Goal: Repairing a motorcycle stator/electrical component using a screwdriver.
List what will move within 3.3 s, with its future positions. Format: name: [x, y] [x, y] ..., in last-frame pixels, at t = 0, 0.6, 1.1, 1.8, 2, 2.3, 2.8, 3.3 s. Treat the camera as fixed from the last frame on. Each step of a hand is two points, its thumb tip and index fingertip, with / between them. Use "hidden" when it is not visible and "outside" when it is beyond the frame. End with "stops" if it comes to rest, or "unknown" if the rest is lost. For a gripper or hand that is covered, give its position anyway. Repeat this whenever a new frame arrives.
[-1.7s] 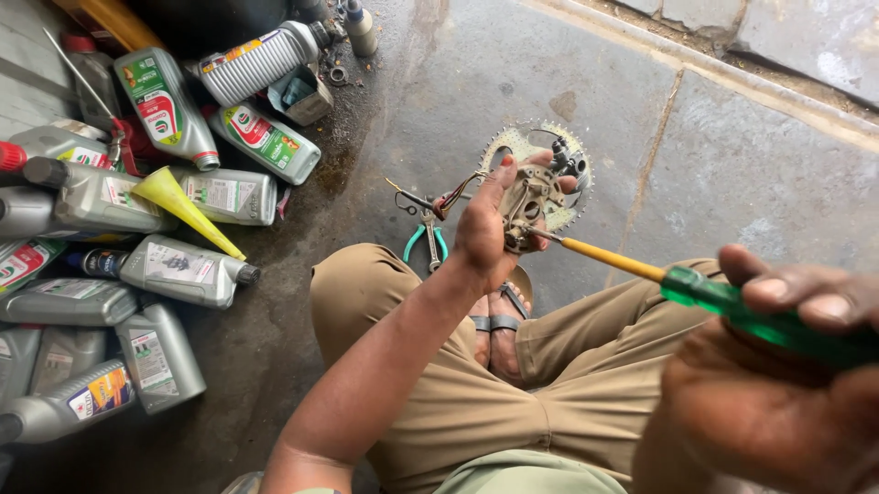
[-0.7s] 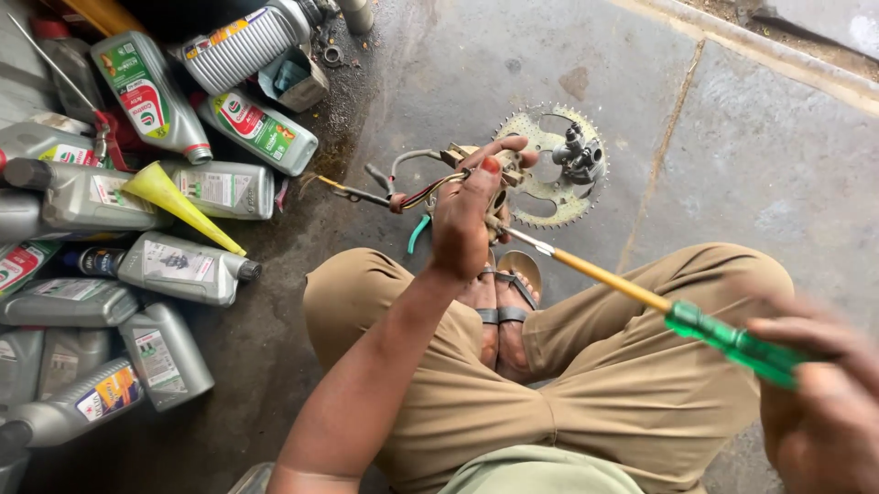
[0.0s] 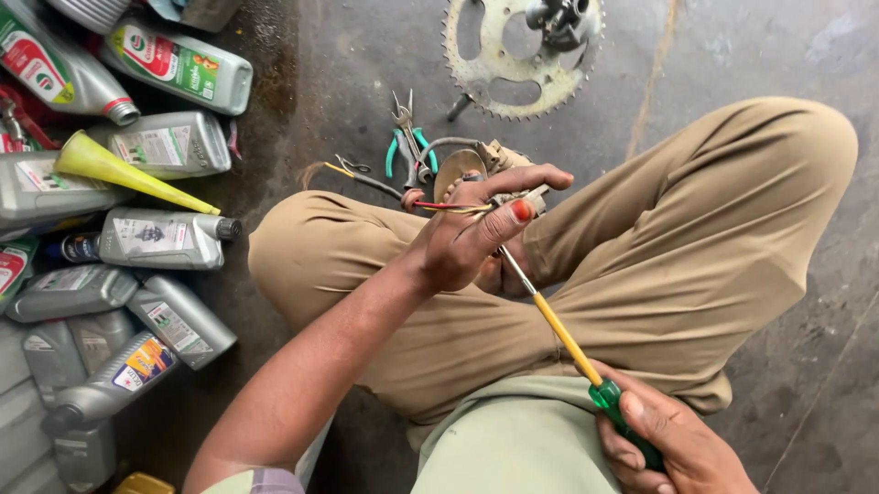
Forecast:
green-handled screwdriver with yellow shaft: [591, 376] [581, 371] [576, 374] [587, 361] [579, 367] [579, 368] [579, 316] [587, 270]
round metal stator plate with coil and wires: [505, 209] [511, 209] [503, 215] [502, 210] [501, 205] [500, 201] [471, 131] [474, 21]
left hand: [528, 212]/[560, 177] [531, 203]/[561, 185] [526, 205]/[552, 191] [507, 189]/[540, 172] [504, 185]/[538, 173] [502, 186]/[533, 171] [463, 116]/[505, 93] outside
right hand: [635, 400]/[590, 378] [606, 402]/[582, 376] [602, 407]/[584, 381] [625, 385]/[586, 377] [611, 394]/[582, 376] [611, 402]/[585, 384] [624, 362]/[597, 336] [656, 237]/[609, 212]

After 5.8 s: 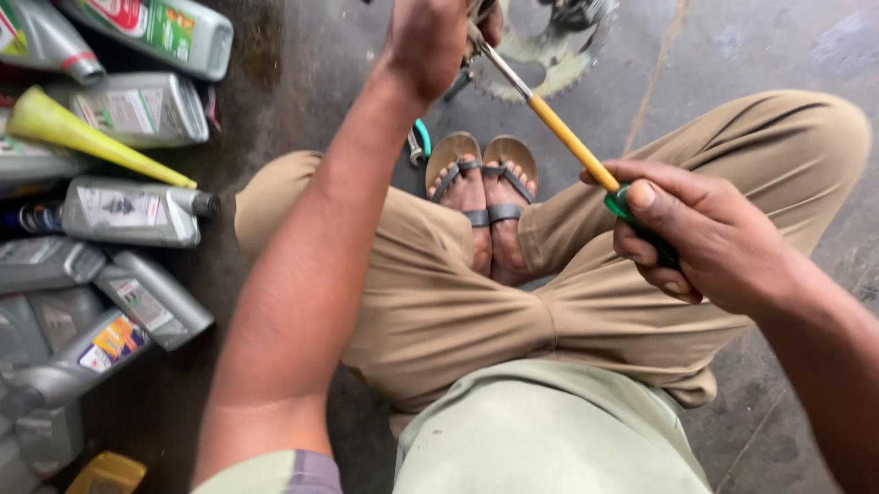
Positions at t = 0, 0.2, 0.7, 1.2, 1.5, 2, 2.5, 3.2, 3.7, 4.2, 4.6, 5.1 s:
green-handled screwdriver with yellow shaft: [604, 180] [808, 59] [633, 1] [582, 38] stops
round metal stator plate with coil and wires: [477, 21] outside outside outside outside outside outside [388, 5] [399, 4] outside outside outside
small grey metal carburetor: [577, 11] [577, 11] [577, 11] [577, 11] [577, 11] [577, 11] [577, 11] outside outside [611, 38] stops
left hand: outside/[501, 15] outside outside outside outside outside outside outside outside outside outside [492, 15]/outside
right hand: [640, 193]/[599, 174] [764, 132]/[707, 117] [596, 47]/[622, 47] [594, 45]/[616, 42] [566, 50]/[569, 49] [552, 56]/[546, 62] [567, 24]/[571, 18] [506, 56]/outside outside [613, 24]/[637, 18] [454, 39]/outside outside

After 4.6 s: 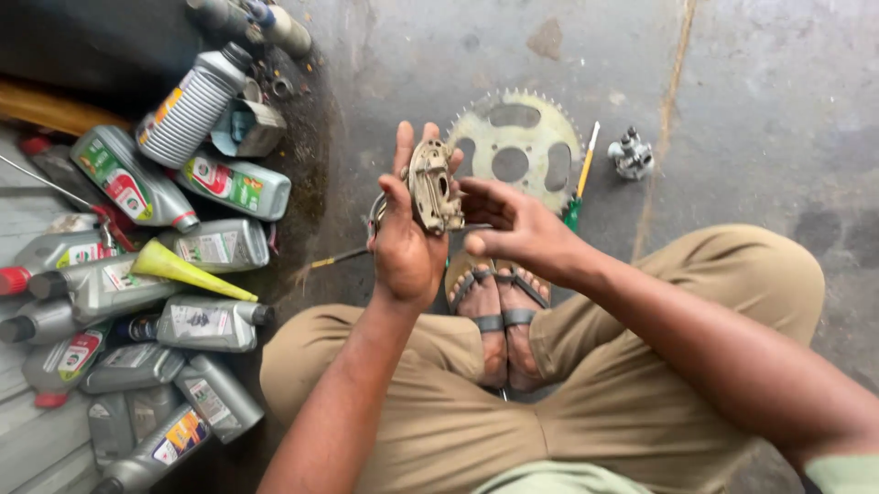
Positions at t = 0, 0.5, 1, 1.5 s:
round metal stator plate with coil and wires: [433, 187] [482, 160] [498, 160] [498, 181]
left hand: [379, 177]/[405, 122] [503, 208]/[425, 129] [479, 226]/[464, 153] [499, 232]/[493, 209]
right hand: [468, 235]/[459, 173] [499, 180]/[496, 138] [506, 179]/[520, 151] [512, 187]/[525, 172]

